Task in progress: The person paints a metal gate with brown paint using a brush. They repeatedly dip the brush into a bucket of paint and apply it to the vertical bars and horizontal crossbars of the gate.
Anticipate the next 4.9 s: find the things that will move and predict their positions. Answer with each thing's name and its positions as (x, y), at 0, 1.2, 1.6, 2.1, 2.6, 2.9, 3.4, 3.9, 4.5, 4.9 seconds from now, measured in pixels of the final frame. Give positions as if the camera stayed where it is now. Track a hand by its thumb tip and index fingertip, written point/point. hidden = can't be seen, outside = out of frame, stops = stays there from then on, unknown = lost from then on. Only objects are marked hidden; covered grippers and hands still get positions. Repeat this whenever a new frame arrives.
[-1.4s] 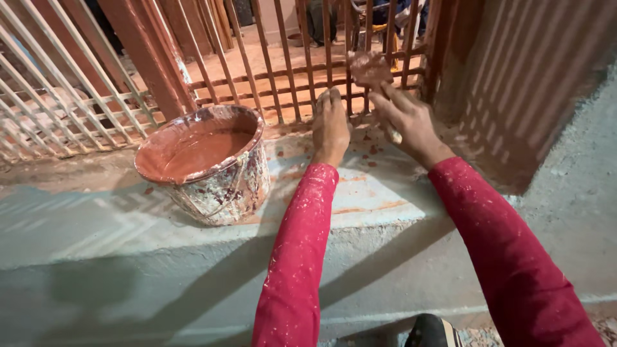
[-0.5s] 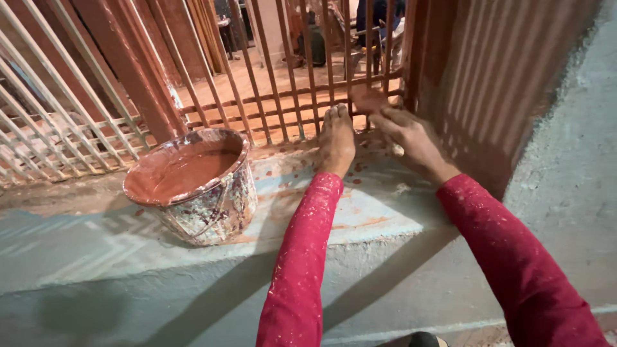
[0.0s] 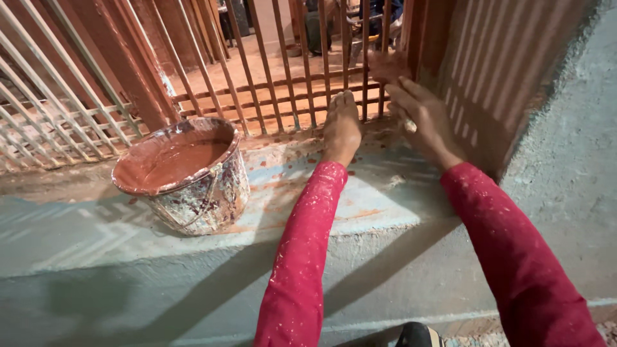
paint brush: (392, 82) (302, 132) (235, 143) (183, 137) (181, 149) (166, 137) (183, 162) (180, 158) (184, 159) (176, 141)
left hand: (348, 106)/(346, 82) (274, 128)/(266, 99) (207, 138)/(195, 111) (167, 139)/(157, 119) (164, 143)/(152, 122) (156, 147)/(144, 124) (157, 148)/(148, 128) (160, 150)/(147, 125) (168, 149)/(155, 124) (167, 142)/(149, 120)
right hand: (399, 114)/(388, 88) (306, 147)/(288, 129) (245, 164)/(228, 143) (199, 168)/(174, 141) (195, 175)/(174, 151) (178, 164)/(161, 140) (187, 195)/(177, 158) (192, 191)/(168, 154) (191, 184)/(174, 153) (184, 166)/(168, 142)

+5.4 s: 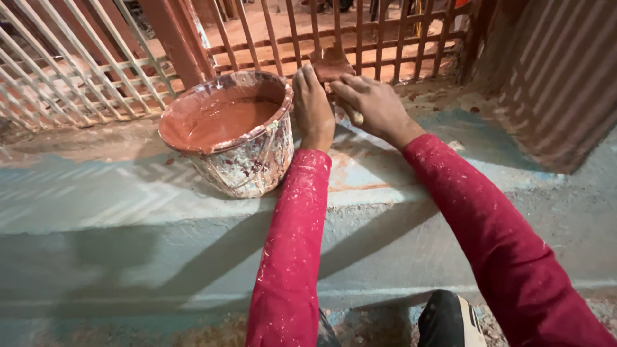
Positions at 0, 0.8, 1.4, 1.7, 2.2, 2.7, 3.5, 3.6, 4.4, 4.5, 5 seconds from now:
paint brush: (336, 81) outside (175, 16) (65, 30) outside hidden hidden outside hidden hidden hidden
left hand: (318, 79)/(305, 51) outside outside outside outside outside outside outside outside outside outside
right hand: (339, 104)/(326, 75) outside (169, 29)/(161, 5) (61, 41)/(72, 17) outside unknown

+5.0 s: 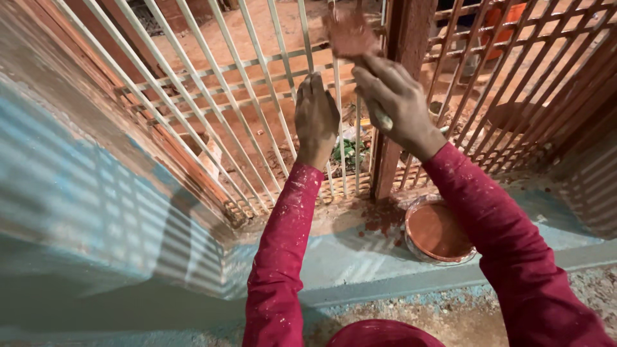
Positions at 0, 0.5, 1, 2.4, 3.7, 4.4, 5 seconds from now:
paint brush: (360, 58) (347, 66) (346, 70) (326, 67) (327, 112) (331, 113) (378, 75)
left hand: (324, 94)/(315, 75) (323, 96)/(314, 77) (310, 102)/(307, 85) (291, 103)/(283, 85) (297, 104)/(281, 85) (298, 102)/(285, 82) (311, 104)/(296, 82)
right hand: (362, 95)/(358, 75) (348, 97)/(345, 78) (348, 102)/(344, 81) (330, 102)/(325, 84) (332, 135)/(324, 119) (335, 136)/(330, 120) (376, 93)/(379, 82)

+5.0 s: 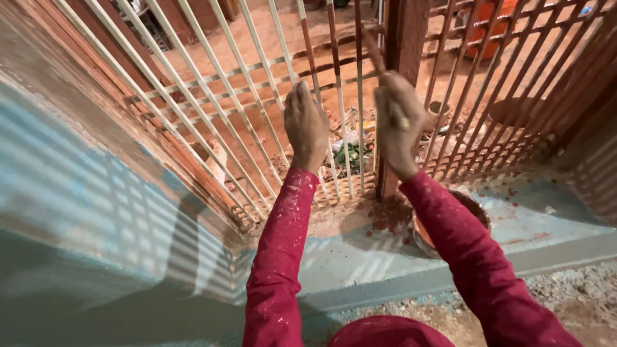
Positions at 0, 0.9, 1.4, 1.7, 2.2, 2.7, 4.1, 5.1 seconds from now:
paint brush: (382, 69) (383, 68) (381, 72) (391, 41) (382, 67) (378, 98) (391, 88) (366, 106)
left hand: (317, 103)/(300, 82) (325, 104)/(311, 84) (333, 112)/(318, 86) (326, 110)/(317, 85) (339, 115)/(329, 84) (343, 112)/(330, 89) (340, 123)/(334, 94) (339, 114)/(326, 95)
right hand: (380, 87)/(383, 76) (381, 86)/(381, 76) (380, 86)/(381, 78) (391, 54)/(391, 45) (386, 83)/(380, 81) (379, 115)/(380, 102) (395, 97)/(399, 84) (368, 127)/(366, 116)

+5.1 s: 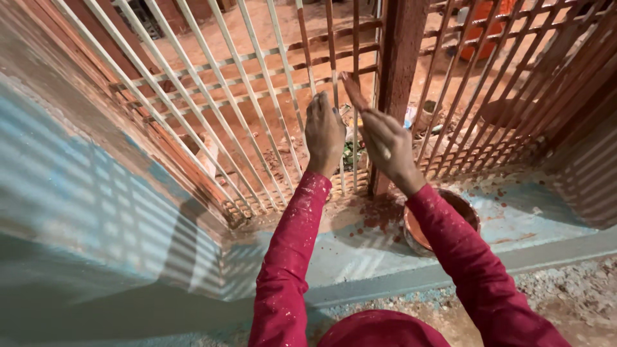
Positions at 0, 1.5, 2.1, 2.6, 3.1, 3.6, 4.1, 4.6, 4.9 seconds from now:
paint brush: (362, 106) (365, 92) (360, 102) (358, 100) (357, 118) (341, 106) (340, 113) (348, 108) (338, 112)
left hand: (334, 112)/(320, 92) (332, 121)/(323, 91) (331, 112)/(321, 92) (324, 116)/(317, 95) (333, 116)/(319, 96) (320, 113)/(313, 96) (314, 119)/(305, 100) (320, 121)/(305, 102) (314, 120)/(302, 102)
right hand: (362, 127)/(361, 116) (371, 99)/(371, 88) (367, 110)/(368, 100) (366, 121)/(368, 109) (361, 130)/(362, 120) (344, 120)/(345, 105) (350, 120)/(351, 108) (353, 120)/(357, 107) (346, 123)/(348, 109)

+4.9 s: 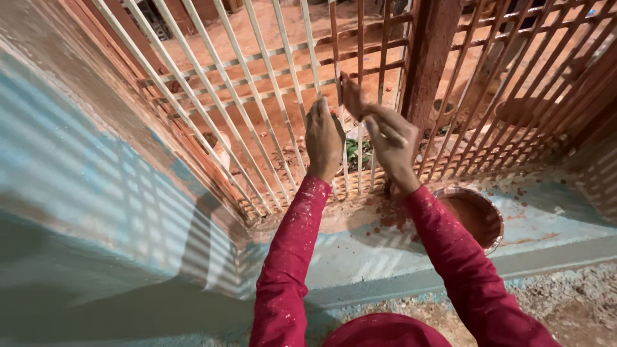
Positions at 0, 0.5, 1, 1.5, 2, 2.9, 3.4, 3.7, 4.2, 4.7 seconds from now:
paint brush: (360, 107) (367, 101) (356, 101) (354, 106) (352, 117) (353, 126) (353, 131) (352, 117) (355, 125) (380, 113)
left hand: (332, 116)/(320, 98) (326, 118)/(320, 98) (326, 116)/(317, 95) (325, 121)/(315, 92) (331, 127)/(313, 105) (337, 126)/(322, 105) (335, 125)/(321, 103) (329, 124)/(320, 97) (335, 129)/(321, 105) (337, 129)/(330, 104)
right hand: (368, 119)/(370, 104) (373, 114)/(375, 99) (362, 117)/(362, 107) (361, 121)/(362, 107) (356, 135)/(357, 124) (360, 143)/(360, 132) (358, 145)/(359, 130) (356, 140)/(357, 127) (359, 147)/(360, 134) (381, 141)/(385, 128)

